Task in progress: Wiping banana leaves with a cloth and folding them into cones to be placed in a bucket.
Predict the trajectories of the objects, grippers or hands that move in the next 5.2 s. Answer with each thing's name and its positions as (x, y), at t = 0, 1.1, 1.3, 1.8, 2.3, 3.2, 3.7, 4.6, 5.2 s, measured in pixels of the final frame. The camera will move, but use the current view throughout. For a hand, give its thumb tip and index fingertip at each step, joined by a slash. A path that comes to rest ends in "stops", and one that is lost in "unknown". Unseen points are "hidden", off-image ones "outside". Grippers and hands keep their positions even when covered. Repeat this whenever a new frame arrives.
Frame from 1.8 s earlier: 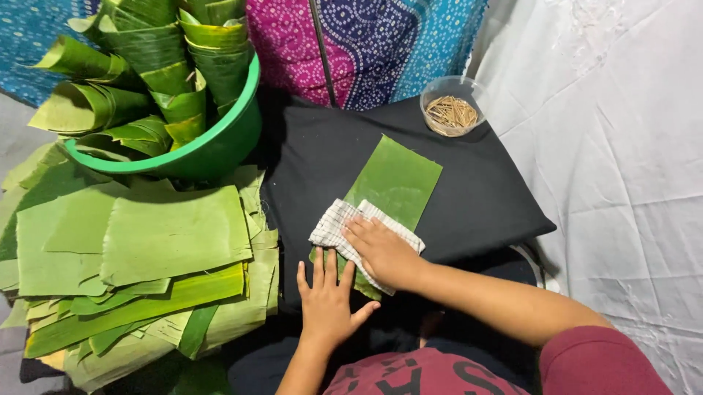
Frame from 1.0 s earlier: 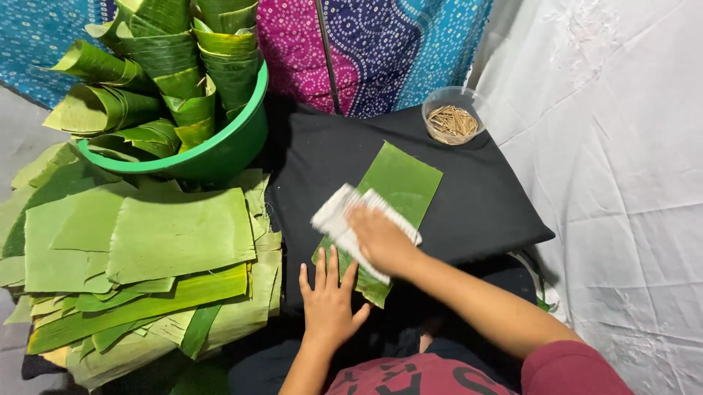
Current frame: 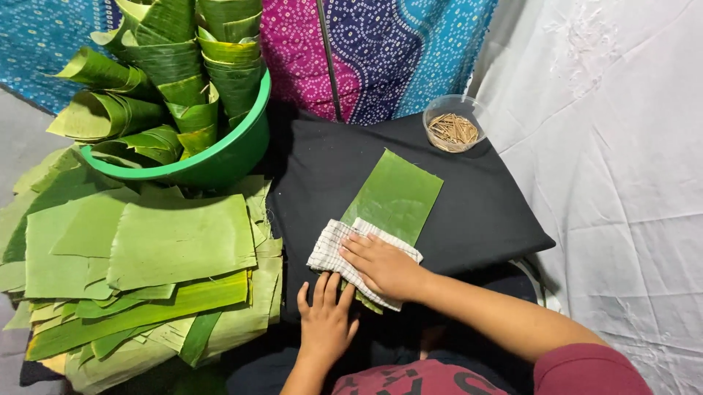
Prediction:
white checkered cloth: (360, 259) (375, 219) (398, 178) (357, 242) (385, 181) (433, 193) (497, 197) stops
wide banana leaf piece: (384, 219) (377, 237) (374, 238) (381, 225) (373, 238) (379, 238) (380, 237) (377, 214) (362, 234)
left hand: (356, 320)/(349, 283) (356, 320)/(350, 278) (356, 319)/(351, 278) (355, 317)/(349, 277) (356, 315)/(350, 277) (364, 308)/(362, 277) (356, 307)/(358, 288) (389, 283)/(375, 250) (391, 282)/(413, 266)
right hand: (361, 272)/(343, 249) (381, 224)/(365, 205) (401, 185)/(390, 163) (368, 257)/(345, 236) (386, 188)/(377, 165) (430, 192)/(419, 179) (447, 222)/(422, 197) (446, 204)/(439, 199) (428, 294)/(409, 258)

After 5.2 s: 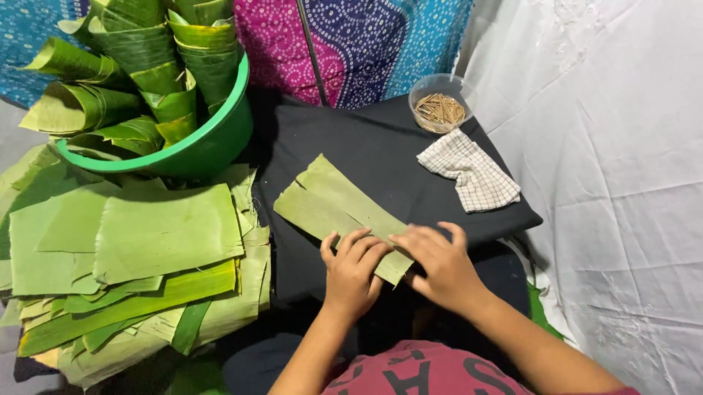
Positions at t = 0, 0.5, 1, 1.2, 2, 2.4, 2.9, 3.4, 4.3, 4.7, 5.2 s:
wide banana leaf piece: (343, 217) (349, 219) (385, 238) (382, 248) (365, 272) (334, 253) (356, 230) (374, 244) (373, 264) (356, 258) (357, 256)
left hand: (373, 263)/(394, 246) (373, 261)/(378, 242) (363, 291)/(364, 226) (329, 295)/(347, 235) (328, 282)/(347, 256) (338, 279)/(356, 279) (340, 255)/(348, 228) (364, 288)/(345, 248) (349, 300)/(334, 254) (357, 293)/(338, 236) (354, 305)/(347, 261)
right hand: (412, 273)/(390, 238) (399, 267)/(392, 232) (418, 270)/(412, 266) (404, 261)/(379, 231) (390, 264)/(386, 260) (396, 251)/(368, 221) (386, 277)/(359, 230) (379, 270)/(371, 245) (381, 230)/(372, 227) (355, 228)/(347, 223) (352, 200)/(336, 146)

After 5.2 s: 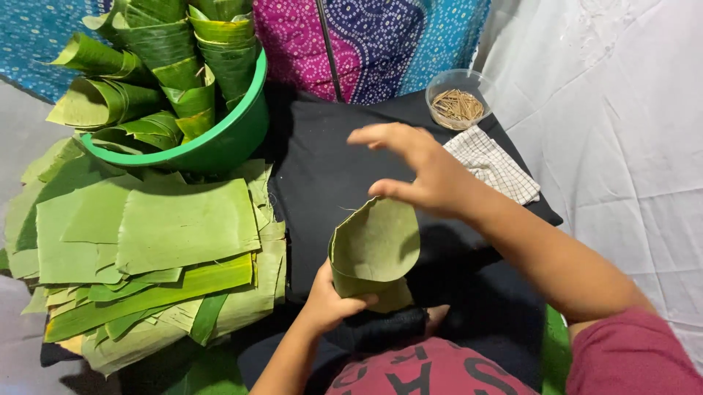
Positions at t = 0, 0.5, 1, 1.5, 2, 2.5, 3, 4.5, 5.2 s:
wide banana leaf piece: (371, 252) (374, 254) (321, 218) (333, 213) (329, 212) (346, 207) (391, 202) (399, 137) (345, 186)
left hand: (368, 301)/(361, 257) (381, 304)/(371, 254) (363, 239)/(326, 224) (371, 242)/(339, 224) (354, 248)/(349, 223) (374, 256)/(365, 233) (406, 256)/(360, 205) (417, 146)/(418, 136) (369, 199)/(367, 183)
right hand: (369, 196)/(354, 140) (366, 216)/(340, 202) (375, 266)/(374, 242) (368, 260)/(367, 237) (364, 264)/(363, 245) (376, 261)/(386, 256) (404, 254)/(413, 219) (443, 102)/(441, 100) (404, 198)/(400, 182)

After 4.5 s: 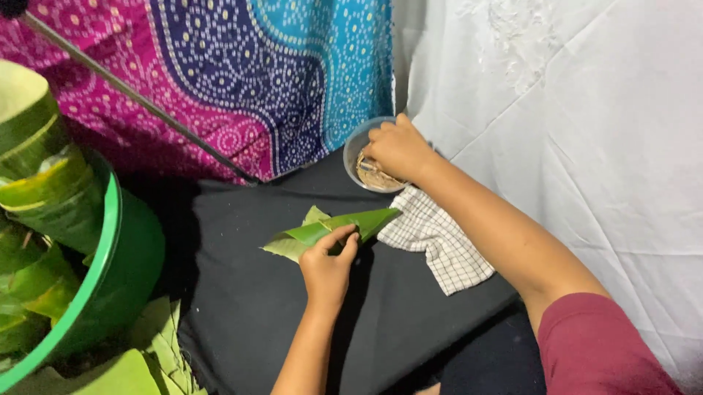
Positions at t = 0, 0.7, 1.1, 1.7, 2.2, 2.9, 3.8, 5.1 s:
wide banana leaf piece: (330, 230) (250, 381) outside outside outside outside outside (19, 357)
wooden toothpick: hidden (313, 352) outside outside outside hidden hidden hidden
left hand: (354, 237)/(352, 225) (294, 373)/(285, 357) outside outside outside outside outside outside
right hand: (377, 157)/(374, 155) (341, 356)/(328, 346) outside outside outside outside outside (121, 353)/(64, 307)

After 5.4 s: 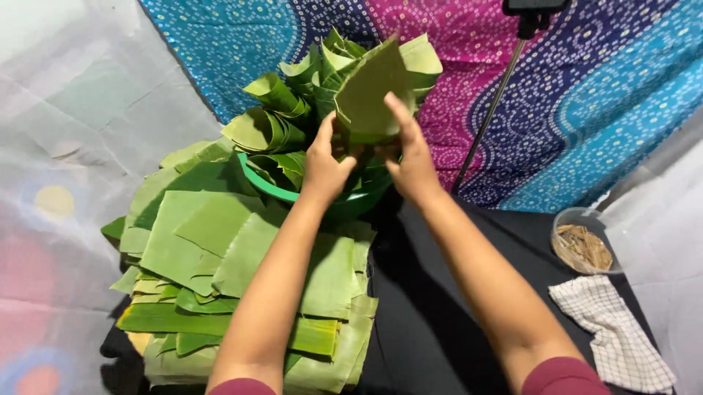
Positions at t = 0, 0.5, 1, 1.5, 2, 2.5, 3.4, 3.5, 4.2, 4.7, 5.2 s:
wide banana leaf piece: (371, 101) (362, 142) (309, 159) stops
long yellowish banana leaf strip: (225, 326) (225, 326) (225, 326) (225, 326) (225, 326) (243, 309) (185, 221) (229, 248) (251, 217) (254, 213) (237, 202)
stack of cut banana leaves: (247, 250) (247, 250) (247, 250) (247, 250) (247, 250) (219, 219) (200, 246) (176, 270) (176, 270) (204, 254) (223, 234)
left hand: (359, 153)/(337, 113) (353, 166)/(347, 125) (323, 191)/(329, 181) (219, 273)/(198, 249) (217, 300)/(214, 260) (261, 314)/(266, 302) (163, 231)/(113, 210) (189, 235)/(162, 224) (239, 300)/(239, 291) (236, 243)/(230, 240) (212, 217)/(214, 217)
right hand: (377, 150)/(389, 95) (375, 169)/(373, 152) (351, 218)/(348, 194) (282, 296)/(270, 266) (286, 291)/(262, 270) (272, 237)/(270, 230) (286, 255)/(271, 237) (299, 254)/(280, 219) (297, 279)/(281, 268) (278, 263)/(275, 268) (295, 224)/(295, 215)

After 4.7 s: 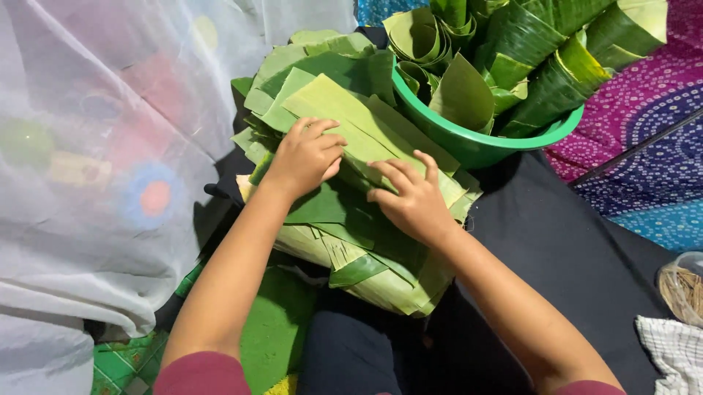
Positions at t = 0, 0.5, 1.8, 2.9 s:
white checkered cloth: (674, 353) (674, 353) (674, 353) (595, 342)
long yellowish banana leaf strip: (368, 134) (357, 117) (361, 144) (361, 144)
yellow-edged banana leaf piece: (335, 211) (335, 211) (478, 245) (580, 333)
stack of cut banana leaves: (357, 145) (362, 137) (339, 165) (339, 165)
left hand: (340, 156)/(337, 151) (335, 120)/(335, 121) (453, 266)/(449, 243) (489, 385)/(512, 357)
right hand: (376, 191)/(374, 195) (405, 162)/(413, 152) (515, 295)/(523, 280) (537, 366)/(542, 352)

